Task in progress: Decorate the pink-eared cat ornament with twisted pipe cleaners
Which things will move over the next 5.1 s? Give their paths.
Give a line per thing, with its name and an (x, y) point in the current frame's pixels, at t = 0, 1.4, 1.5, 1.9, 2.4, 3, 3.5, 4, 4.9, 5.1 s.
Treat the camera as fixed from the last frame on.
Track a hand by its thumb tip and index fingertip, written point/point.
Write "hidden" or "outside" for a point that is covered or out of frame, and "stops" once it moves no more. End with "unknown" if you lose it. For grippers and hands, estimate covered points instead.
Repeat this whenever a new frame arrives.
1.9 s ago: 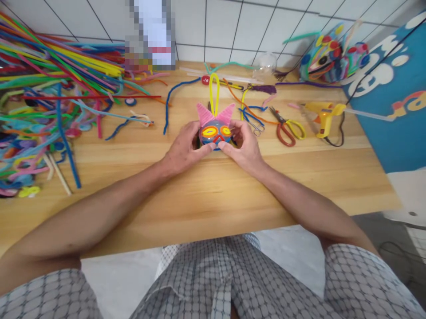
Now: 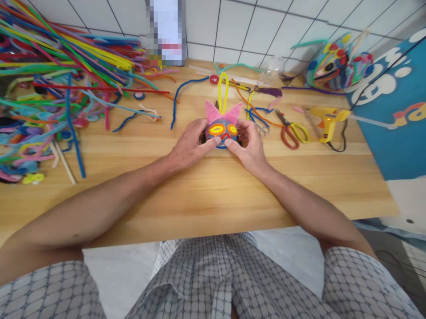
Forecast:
left hand: (219, 139)/(214, 134) (220, 138)/(215, 132) (220, 139)/(215, 133) (218, 138)/(215, 134) (219, 138)/(215, 134) (219, 139)/(215, 134) (220, 138)/(215, 133) (221, 139)/(217, 123) (219, 144)/(216, 118) (219, 145)/(215, 120)

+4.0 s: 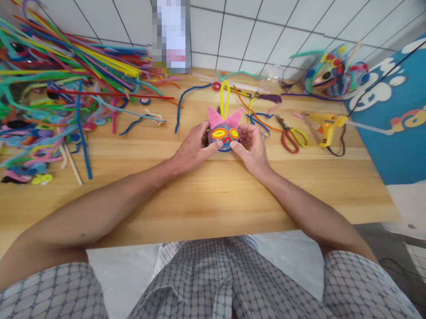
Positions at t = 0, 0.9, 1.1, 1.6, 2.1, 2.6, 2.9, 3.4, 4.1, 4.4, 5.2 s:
left hand: (223, 143)/(220, 128) (221, 148)/(218, 123) (221, 149)/(217, 125) (224, 145)/(213, 109) (221, 143)/(225, 121) (221, 145)/(224, 122) (221, 145)/(225, 122) (220, 144)/(224, 123) (219, 148)/(223, 126) (219, 147)/(223, 125) (221, 143)/(223, 122)

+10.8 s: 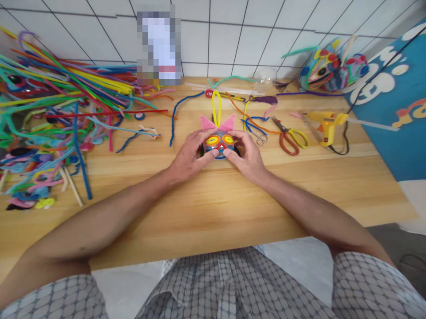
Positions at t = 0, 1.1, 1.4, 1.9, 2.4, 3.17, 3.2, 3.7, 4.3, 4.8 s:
left hand: (217, 153)/(219, 131) (218, 154)/(219, 134) (219, 153)/(219, 134) (220, 153)/(218, 133) (218, 153)/(219, 135) (219, 149)/(216, 136) (219, 149)/(216, 136) (218, 149)/(216, 136) (218, 153)/(200, 119) (217, 150)/(207, 135)
right hand: (224, 150)/(226, 134) (221, 153)/(225, 136) (221, 154)/(226, 136) (221, 154)/(226, 136) (223, 153)/(226, 137) (222, 152)/(225, 138) (222, 153)/(225, 138) (222, 152)/(224, 138) (230, 144)/(232, 131) (226, 145)/(227, 132)

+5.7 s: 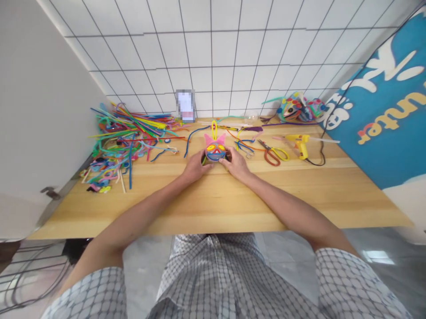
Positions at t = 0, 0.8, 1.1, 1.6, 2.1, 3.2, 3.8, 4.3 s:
pink-eared cat ornament: (215, 149) (215, 150) (215, 152) (220, 153) (222, 154) (218, 153) stops

